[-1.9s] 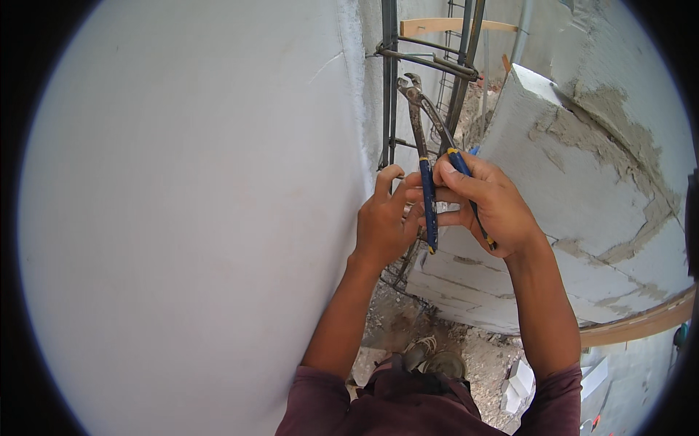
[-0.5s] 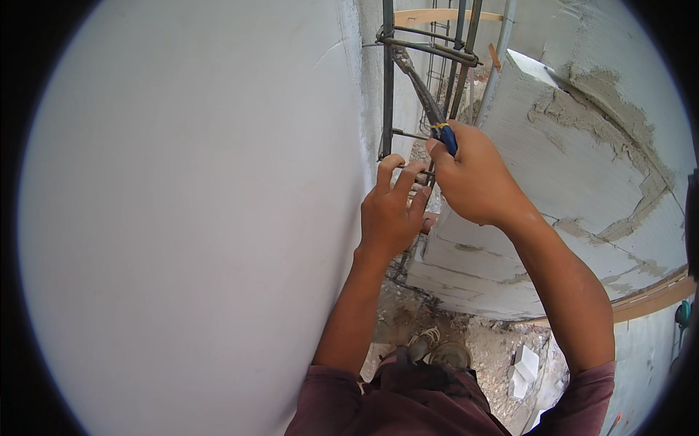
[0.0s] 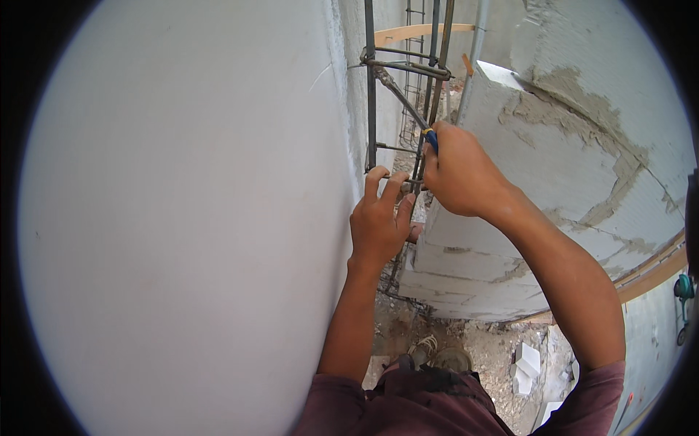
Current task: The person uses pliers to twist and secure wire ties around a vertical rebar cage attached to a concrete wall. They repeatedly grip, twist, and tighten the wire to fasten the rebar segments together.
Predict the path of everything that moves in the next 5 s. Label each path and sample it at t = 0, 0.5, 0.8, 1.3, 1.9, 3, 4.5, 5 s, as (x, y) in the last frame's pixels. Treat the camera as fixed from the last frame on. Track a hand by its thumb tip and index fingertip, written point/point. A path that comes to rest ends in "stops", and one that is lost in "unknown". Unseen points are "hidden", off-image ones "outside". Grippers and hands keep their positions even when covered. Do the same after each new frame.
blue-handled pliers: (424, 128) (423, 120) (419, 119) (418, 116) (419, 145) (489, 333) (490, 331) (480, 330)
thin piece of tie wire: hidden hidden hidden hidden hidden hidden (385, 304) (400, 341)
left hand: (410, 198)/(402, 176) (411, 198)/(403, 177) (410, 202)/(400, 179) (407, 201)/(400, 178) (405, 210)/(399, 179) (434, 327)/(427, 316) (391, 313)/(396, 317) (403, 349)/(408, 352)
right hand: (428, 162)/(439, 157) (435, 168)/(447, 155) (441, 163)/(448, 144) (439, 147)/(442, 147) (434, 170)/(441, 157) (491, 354)/(486, 334) (486, 350)/(494, 334) (474, 352)/(483, 331)

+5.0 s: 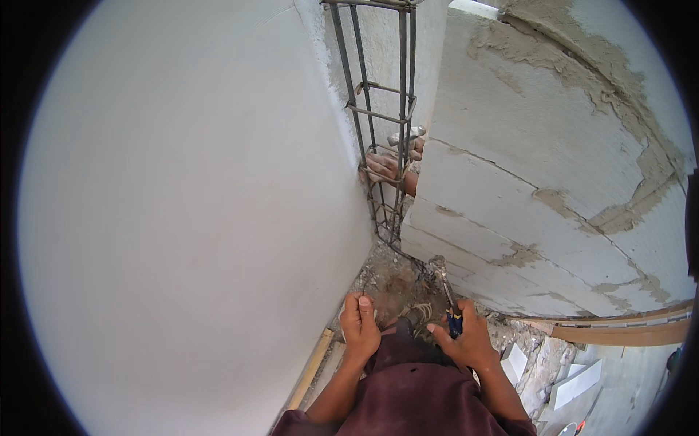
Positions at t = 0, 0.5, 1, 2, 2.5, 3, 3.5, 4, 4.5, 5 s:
blue-handled pliers: (451, 306) (503, 302) (454, 278) (440, 277) (434, 268) (423, 258) (441, 240) (437, 240) (443, 235) (442, 262)
thin piece of tie wire: (364, 288) (395, 281) (409, 294) (408, 296) (403, 281) (393, 271) (402, 265) (400, 266) (402, 264) (377, 252)
left hand: (363, 296)/(370, 302) (382, 281)/(393, 298) (406, 301)/(407, 307) (407, 301)/(414, 296) (399, 284)/(406, 290) (392, 271)/(396, 273) (389, 278)/(392, 277) (393, 285)/(393, 278) (387, 285)/(388, 284) (370, 265)/(373, 268)
right hand: (436, 327)/(454, 309) (484, 301)/(504, 286) (420, 283)/(424, 285) (411, 289)/(411, 297) (408, 275)/(409, 277) (397, 264)/(396, 271) (415, 242)/(416, 249) (408, 241)/(409, 248) (415, 236)/(417, 242) (422, 262)/(421, 262)

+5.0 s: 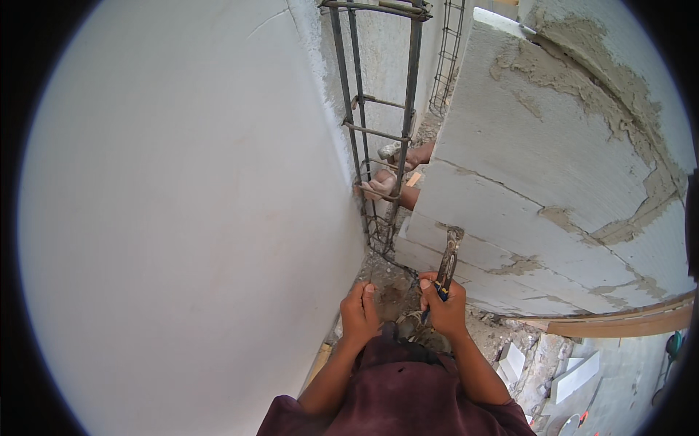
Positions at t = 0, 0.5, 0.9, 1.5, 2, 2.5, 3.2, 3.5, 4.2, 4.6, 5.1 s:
blue-handled pliers: (443, 279) (443, 298) (444, 306) (437, 306) (432, 306) (424, 298) (431, 307) (435, 312) (436, 319) (434, 319) (429, 320)
thin piece of tie wire: (376, 272) (369, 247) (379, 258) (372, 222) hidden hidden hidden hidden hidden hidden hidden
left hand: (370, 287)/(372, 288) (374, 252)/(375, 255) (378, 264)/(380, 265) (376, 225)/(380, 230) (367, 210)/(364, 214) (360, 201)/(355, 204) (363, 200)/(363, 202) (364, 201)/(366, 203) (364, 211)/(367, 216) (364, 211)/(366, 213) (365, 212)/(365, 208)
right hand: (424, 281)/(421, 280) (426, 303)/(424, 303) (426, 311)/(424, 311) (419, 313)/(419, 312) (414, 317)/(414, 315) (407, 310)/(409, 304) (413, 317)/(416, 312) (417, 322)/(420, 317) (422, 324)/(421, 320) (422, 327)/(420, 325) (417, 327)/(415, 324)

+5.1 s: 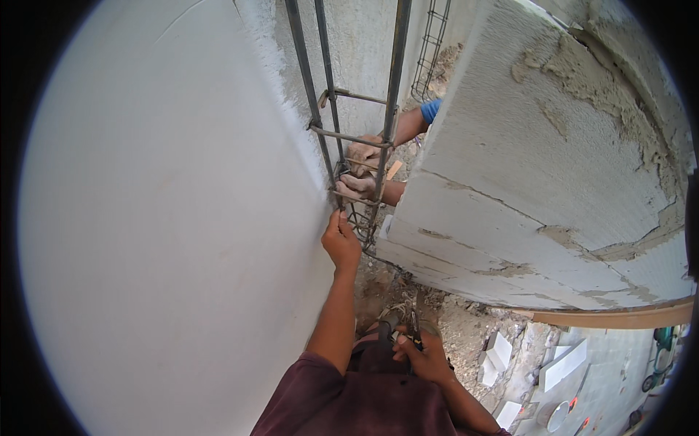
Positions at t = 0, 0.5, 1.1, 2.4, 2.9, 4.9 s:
blue-handled pliers: (414, 329) (411, 322) (407, 318) (400, 309) (396, 294) (416, 294)
left hand: (342, 214)/(343, 209) (346, 219)/(344, 210) (344, 220)/(343, 211) (357, 207)/(358, 204) (370, 209)/(371, 211) (351, 187)/(345, 183)
right hand: (402, 337)/(399, 332) (401, 329)/(398, 326) (398, 329)/(396, 326) (392, 318)/(391, 313) (385, 301)/(393, 295) (409, 305)/(415, 297)

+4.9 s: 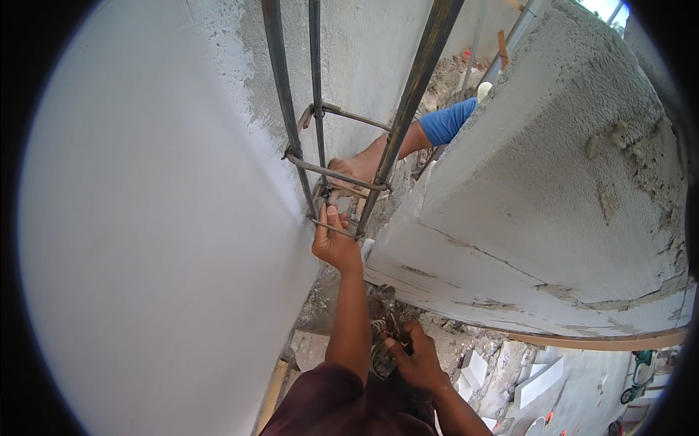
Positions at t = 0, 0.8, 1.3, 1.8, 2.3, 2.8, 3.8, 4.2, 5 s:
blue-handled pliers: (396, 329) (371, 305) (359, 263) (352, 251) (348, 238) (345, 240) (354, 270) (346, 261) (342, 263)
left hand: (332, 209)/(326, 203) (335, 215)/(330, 207) (339, 229)/(329, 205) (347, 240)/(340, 216) (355, 243)/(339, 219) (354, 252)/(340, 223) (352, 233)/(360, 233) (358, 236)/(356, 240) (359, 249)/(347, 248)
right hand: (388, 341)/(395, 332) (376, 321)/(369, 295) (363, 283)/(362, 267) (355, 262)/(356, 244) (354, 260)/(357, 248) (343, 259)/(349, 249) (343, 248)/(344, 260) (330, 305)/(354, 268) (335, 302)/(344, 282)

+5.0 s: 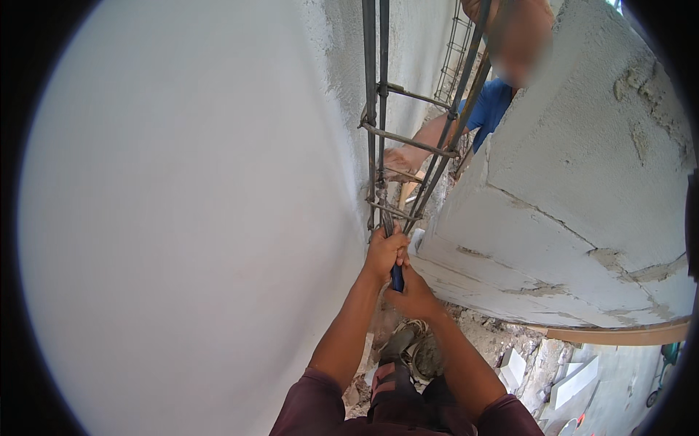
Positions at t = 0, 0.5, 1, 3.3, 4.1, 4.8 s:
right hand: (387, 290)/(394, 271) (397, 279)/(408, 272) (377, 295)/(385, 290) (384, 289)/(406, 270) (387, 277)/(398, 275) (377, 294)/(380, 288)

